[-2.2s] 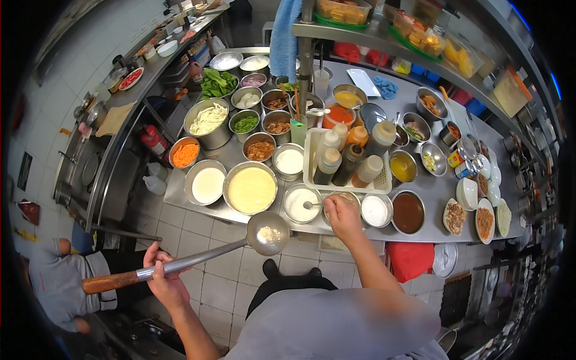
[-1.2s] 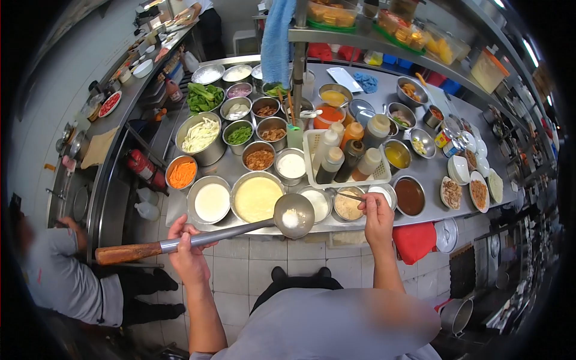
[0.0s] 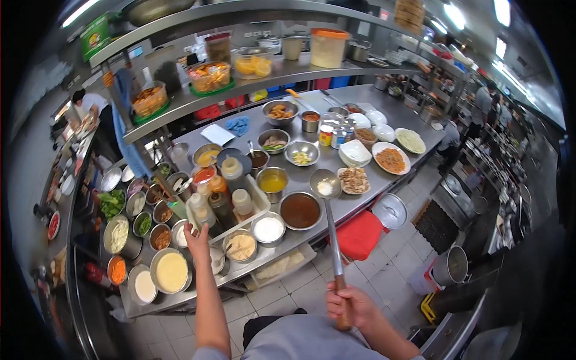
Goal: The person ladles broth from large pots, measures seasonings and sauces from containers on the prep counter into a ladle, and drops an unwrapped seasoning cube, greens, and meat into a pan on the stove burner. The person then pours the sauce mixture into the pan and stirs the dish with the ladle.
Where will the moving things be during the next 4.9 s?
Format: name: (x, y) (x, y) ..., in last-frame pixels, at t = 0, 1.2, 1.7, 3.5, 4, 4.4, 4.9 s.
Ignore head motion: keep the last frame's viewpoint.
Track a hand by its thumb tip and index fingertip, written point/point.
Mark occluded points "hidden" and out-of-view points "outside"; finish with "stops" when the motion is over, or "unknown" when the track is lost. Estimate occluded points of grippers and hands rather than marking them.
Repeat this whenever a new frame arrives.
long steel ladle with wooden handle: (334, 243) outside outside hidden hidden hidden hidden
squeeze bottle of dark sauce: (203, 213) (276, 308) outside hidden (201, 221) stops
left hand: (205, 223)/(189, 221) (300, 322)/(302, 305) outside unknown
right hand: (341, 291)/(332, 287) outside outside unknown

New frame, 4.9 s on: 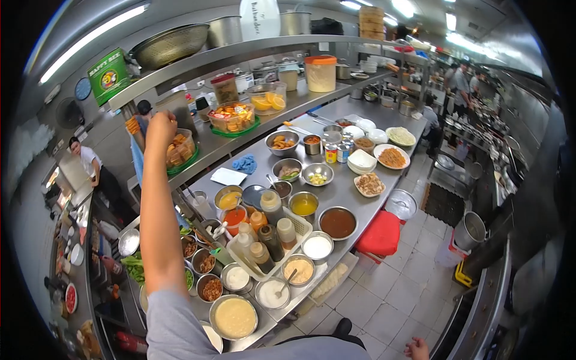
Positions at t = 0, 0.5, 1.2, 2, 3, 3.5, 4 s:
seasoning cube in yellow wrapper: hidden (398, 292) outside outside outside outside outside
left hand: (176, 123)/(175, 120) (393, 294)/(400, 283) outside unknown
right hand: (410, 343)/(412, 339) (407, 306)/(409, 301) outside outside unknown

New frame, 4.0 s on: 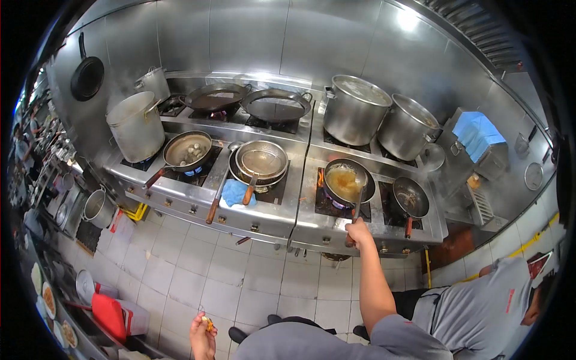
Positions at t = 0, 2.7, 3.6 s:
right hand: (347, 223)/(350, 220) (327, 196)/(324, 201) (351, 231)/(355, 223)

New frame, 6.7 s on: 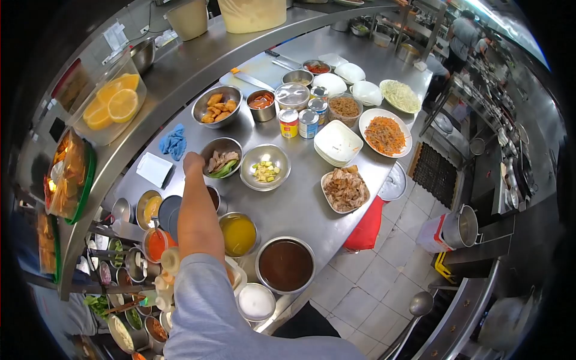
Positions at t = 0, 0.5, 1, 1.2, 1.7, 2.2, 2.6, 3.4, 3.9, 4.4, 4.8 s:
small steel bowl: hidden hidden (387, 200) (393, 339) outside hidden hidden hidden hidden outside outside
meat slices and leafy greens: hidden hidden (394, 223) (390, 353) outside hidden hidden hidden hidden hidden hidden

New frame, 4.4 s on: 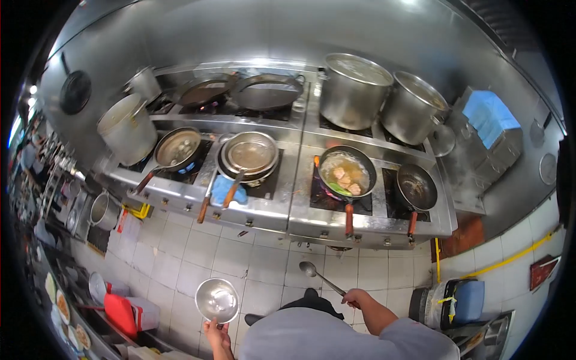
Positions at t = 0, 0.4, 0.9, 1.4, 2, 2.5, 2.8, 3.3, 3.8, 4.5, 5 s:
long steel ladle with wooden handle: (329, 283) (262, 280) (187, 291) (116, 286) (119, 272) (97, 269) (91, 270) (87, 248) (81, 247) (82, 250) (85, 253)
small steel bowl: (217, 301) (157, 331) (142, 348) (100, 324) hidden hidden hidden hidden hidden hidden hidden
left hand: (213, 316)/(210, 319) (166, 344)/(164, 344) (156, 356)/(158, 359) (114, 335)/(116, 339) unknown
right hand: (340, 302)/(346, 302) (284, 296)/(287, 294) (209, 288)/(211, 291) (123, 279)/(127, 280) (126, 267)/(129, 269) (102, 267)/(104, 269) (94, 265)/(96, 268) (97, 254)/(98, 254) (88, 251)/(89, 254) (89, 255)/(91, 257) (93, 259)/(94, 261)

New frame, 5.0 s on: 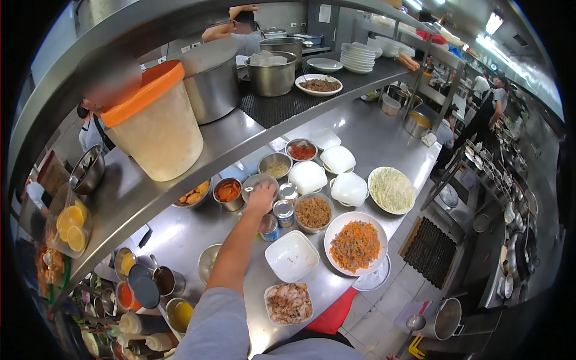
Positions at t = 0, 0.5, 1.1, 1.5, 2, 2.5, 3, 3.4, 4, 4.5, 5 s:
long steel ladle with wooden handle: (409, 335) (411, 336) (406, 338) (404, 336) (401, 337) (399, 337) (397, 339) (397, 340) (397, 338) (396, 336) (419, 317)
round clear plastic lid: (259, 187) (259, 187) (258, 187) (257, 187) (263, 190) (263, 190) (261, 190) (263, 191) (264, 190) (268, 188) (232, 188)
left hand: (270, 196)/(273, 185) (275, 196)/(270, 186) (278, 195)/(280, 178) (279, 189)/(277, 179) (267, 183)/(264, 177) (252, 191)/(243, 189) (252, 193)/(242, 191) (255, 198)/(244, 191) (263, 209)/(271, 192) (264, 199)/(267, 192) (248, 167)/(249, 162)
right hand: (393, 356)/(389, 357) (393, 358)/(389, 359) (389, 358)/outside (385, 357)/outside (385, 356)/(385, 359) (386, 356)/(385, 359) (382, 357)/outside (383, 357)/outside (383, 358)/outside (382, 356)/outside (394, 350)/(392, 352)

